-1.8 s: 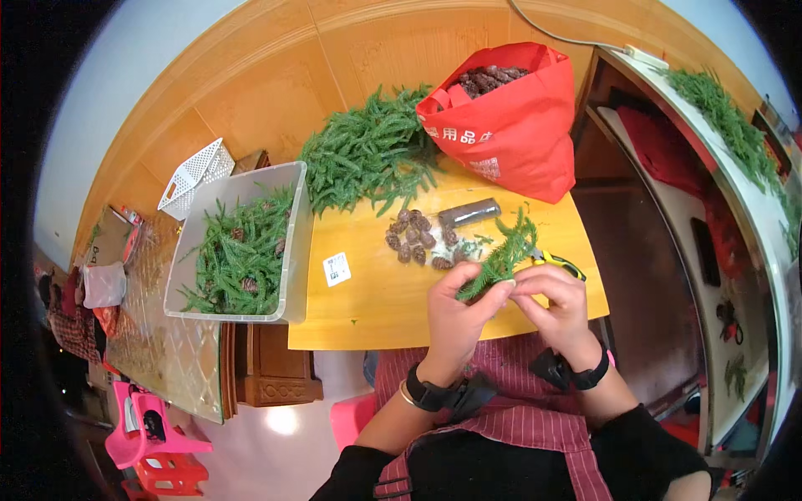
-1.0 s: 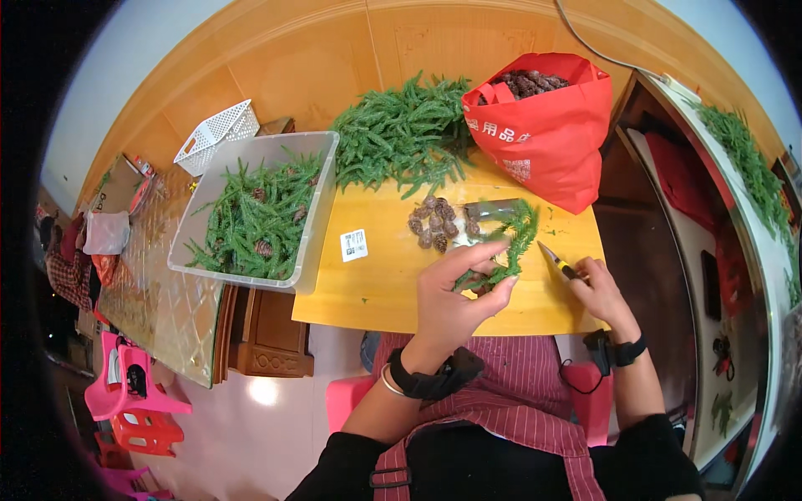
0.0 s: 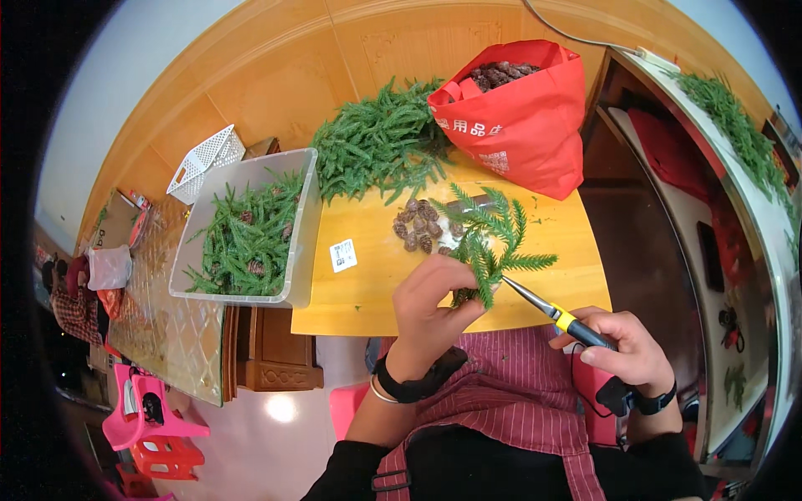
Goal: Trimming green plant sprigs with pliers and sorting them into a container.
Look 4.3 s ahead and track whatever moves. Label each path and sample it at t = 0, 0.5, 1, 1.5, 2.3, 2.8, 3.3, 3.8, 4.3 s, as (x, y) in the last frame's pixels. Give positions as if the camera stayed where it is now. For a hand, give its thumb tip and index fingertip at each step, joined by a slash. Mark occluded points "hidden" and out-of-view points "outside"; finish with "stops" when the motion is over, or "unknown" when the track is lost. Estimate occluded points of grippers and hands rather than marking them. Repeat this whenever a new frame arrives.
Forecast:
yellow and black needle-nose pliers: (561, 318) (562, 323) (551, 325) (554, 324) (547, 318) (550, 314) (549, 317) (544, 311) (541, 309)
left hand: (487, 287)/(472, 286) (489, 289)/(471, 284) (490, 293)/(476, 284) (479, 293)/(476, 281) (476, 285)/(474, 278) (476, 288)/(471, 279) (475, 287)/(467, 277) (470, 280)/(469, 274) (468, 281)/(467, 273)
right hand: (583, 356)/(587, 358) (584, 362)/(592, 362) (579, 362)/(574, 363) (578, 355)/(563, 355) (569, 356)/(563, 353) (569, 360)/(576, 353) (578, 345)/(553, 344) (567, 347)/(553, 348) (560, 351)/(571, 350)

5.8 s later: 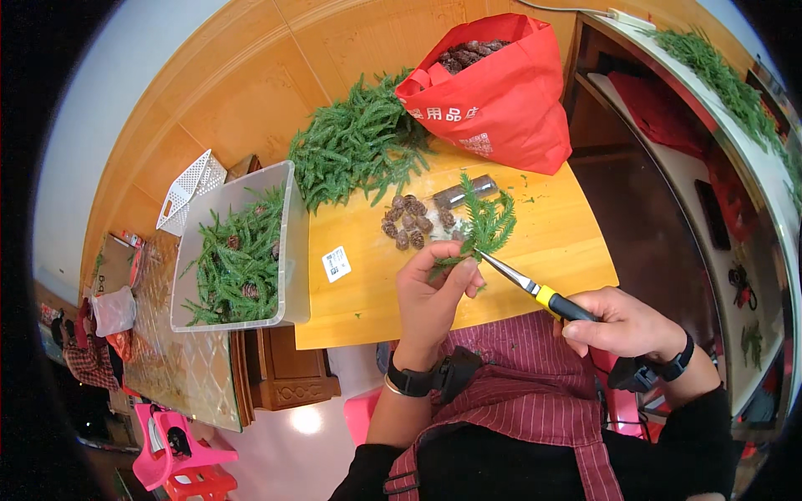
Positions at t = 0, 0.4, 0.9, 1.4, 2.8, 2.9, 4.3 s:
yellow and black needle-nose pliers: (541, 293) (539, 296) (540, 293) (542, 298) (546, 293) (545, 293) (556, 228)
left hand: (471, 265)/(464, 251) (463, 261)/(456, 243) (475, 270)/(469, 248) (482, 280)/(488, 269) (475, 280)/(477, 274) (474, 279)/(477, 274) (452, 253)/(448, 251)
right hand: (566, 332)/(565, 343) (570, 329)/(555, 345) (572, 323)/(548, 339) (574, 322)/(549, 338) (577, 321)/(552, 331) (576, 321)/(551, 333) (548, 307)/(543, 274)

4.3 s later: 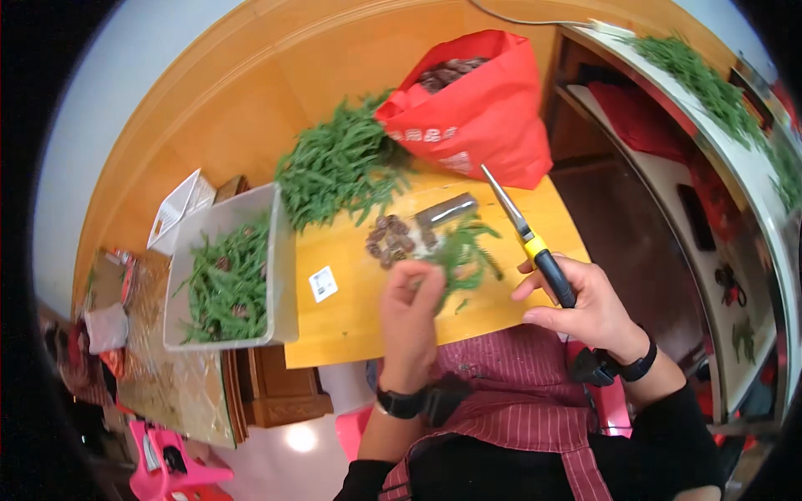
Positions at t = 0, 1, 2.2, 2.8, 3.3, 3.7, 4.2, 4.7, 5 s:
green fir sprig: (459, 254) (473, 298) (444, 271) (445, 282) (446, 283) (444, 283) (423, 282) (418, 272) (392, 279)
yellow and black needle-nose pliers: (533, 244) (506, 231) (508, 284) (494, 281) (486, 278) (480, 277) (494, 246) (510, 247) (508, 250)
left hand: (434, 272)/(429, 270) (465, 302)/(472, 273) (442, 287)/(442, 270) (441, 290)/(445, 274) (443, 289)/(445, 274) (441, 289)/(443, 275) (409, 285)/(411, 273) (393, 273)/(395, 259) (372, 274)/(375, 262)
right hand: (528, 320)/(522, 289) (508, 292)/(498, 273) (526, 329)/(520, 324) (512, 328)/(520, 315) (502, 319)/(520, 307) (496, 317)/(513, 309) (507, 278)/(522, 271) (530, 276)/(535, 263) (626, 233)/(633, 229)

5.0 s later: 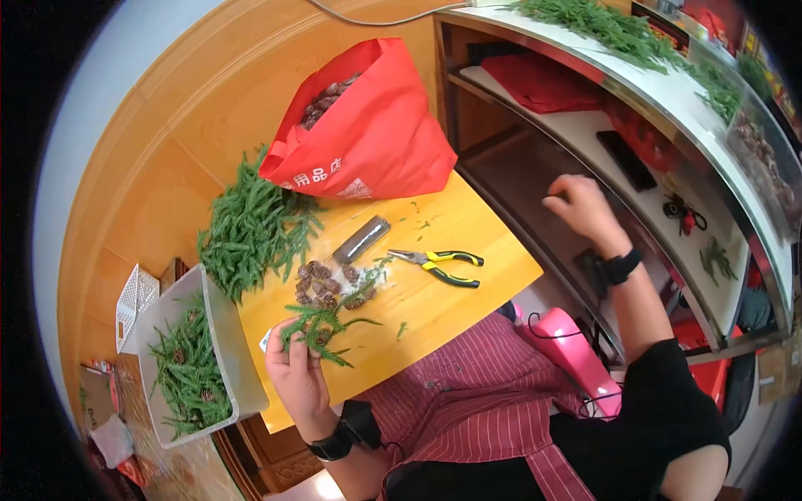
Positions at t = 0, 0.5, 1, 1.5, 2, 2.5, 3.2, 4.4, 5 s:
green fir sprig: (318, 329) (325, 328) (334, 324) (331, 323) (335, 303) (322, 271) (317, 274) (323, 266) (323, 264)
left hand: (298, 331)/(297, 318) (302, 330)/(301, 318) (313, 324)/(311, 312) (305, 324)/(305, 312) (311, 302)/(311, 289) (304, 262)/(305, 249) (304, 272)/(303, 263) (294, 274)/(292, 266) (287, 271)/(291, 268)
right hand: (554, 201)/(560, 194) (634, 185)/(651, 163) (617, 179)/(625, 161) (411, 217)/(418, 214) (463, 200)/(468, 201) (335, 228)/(336, 223) (326, 276)/(320, 254) (331, 245)/(330, 241) (332, 241)/(330, 239)

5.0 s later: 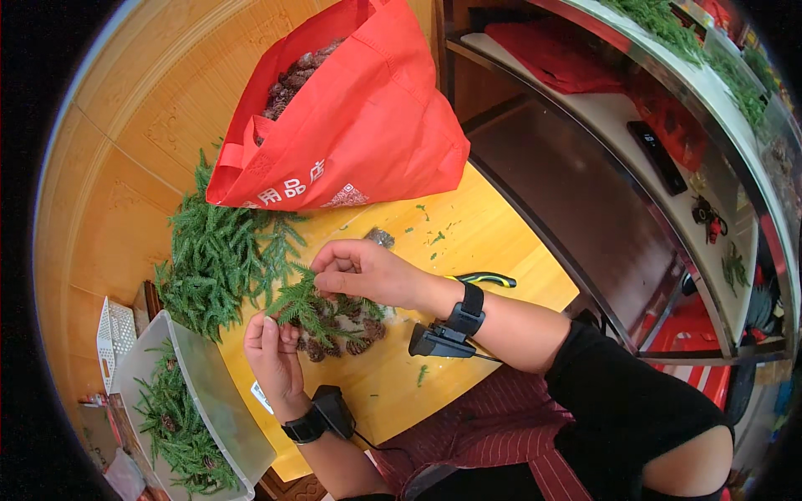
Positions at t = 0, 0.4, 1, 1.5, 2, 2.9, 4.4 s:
green fir sprig: (311, 308) (311, 310) (309, 311) (311, 310) (333, 296) (337, 300) (334, 307)
left hand: (267, 318)/(271, 313) (257, 317)/(268, 315) (254, 319)/(264, 315) (233, 327)/(231, 308) (266, 318)/(251, 289) (334, 332)/(300, 283) (318, 327)/(310, 307)
right hand: (320, 283)/(316, 276) (322, 286)/(316, 280) (320, 287)/(316, 281) (318, 283)/(313, 279) (333, 275)/(329, 272) (331, 276)/(327, 272) (339, 302)/(327, 296)

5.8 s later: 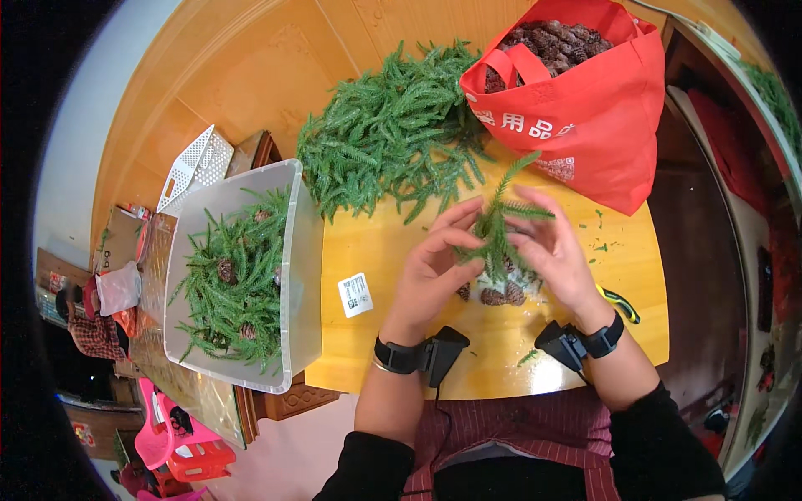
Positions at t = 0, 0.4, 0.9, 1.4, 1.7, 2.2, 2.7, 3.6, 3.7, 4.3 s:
green fir sprig: (499, 229) (503, 234) (499, 236) (422, 187) (407, 218) (369, 249) stops
small brown pine cone: (493, 297) (493, 297) (493, 297) (493, 297) (493, 297) hidden hidden (426, 215) (421, 219) (428, 215)
thin piece of wire: hidden hidden hidden hidden hidden hidden hidden (469, 169) (458, 184) (449, 200)
left hand: (479, 266)/(480, 245) (494, 276)/(500, 258) (493, 272)/(495, 255) (418, 224)/(409, 214) (402, 238)/(388, 228) (512, 296)/(516, 279) (513, 299)/(514, 289) (444, 224)/(426, 195) (441, 228)/(416, 201) (441, 224)/(413, 202)
right hand: (517, 248)/(518, 194) (506, 271)/(503, 208) (511, 273)/(504, 208) (560, 248)/(565, 249) (505, 218)/(508, 215) (473, 214)/(471, 212) (453, 203)/(453, 200) (494, 153)/(493, 149) (475, 171)/(474, 167) (466, 188)/(472, 187)

